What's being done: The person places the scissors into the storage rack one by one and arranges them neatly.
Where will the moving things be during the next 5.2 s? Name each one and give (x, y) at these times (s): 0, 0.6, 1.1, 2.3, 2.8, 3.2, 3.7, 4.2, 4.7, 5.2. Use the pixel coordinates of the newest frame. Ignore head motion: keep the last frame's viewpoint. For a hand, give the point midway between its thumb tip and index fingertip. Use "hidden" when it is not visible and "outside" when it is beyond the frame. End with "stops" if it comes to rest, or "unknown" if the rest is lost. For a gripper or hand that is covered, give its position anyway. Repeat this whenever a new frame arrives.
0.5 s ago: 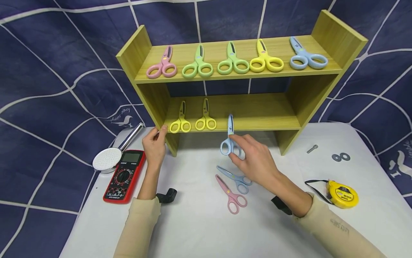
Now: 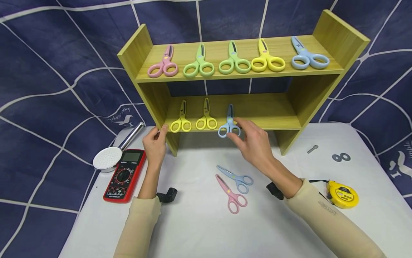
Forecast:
pink safety scissors: (230, 195) (230, 195) (228, 193) (234, 193) (258, 156) (259, 141) (253, 117) stops
right hand: (229, 128) (232, 125) (225, 188) (234, 208) (253, 170) (261, 151) (257, 122) (255, 127) (234, 182) (237, 188)

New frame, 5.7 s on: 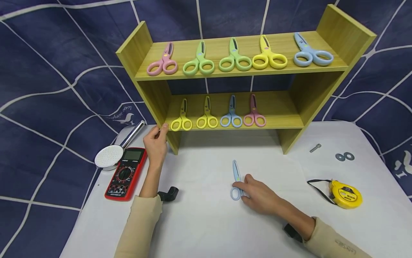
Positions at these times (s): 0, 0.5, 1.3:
light blue safety scissors: (238, 182) (243, 177) (274, 139)
right hand: (237, 194) (242, 190) (278, 149)

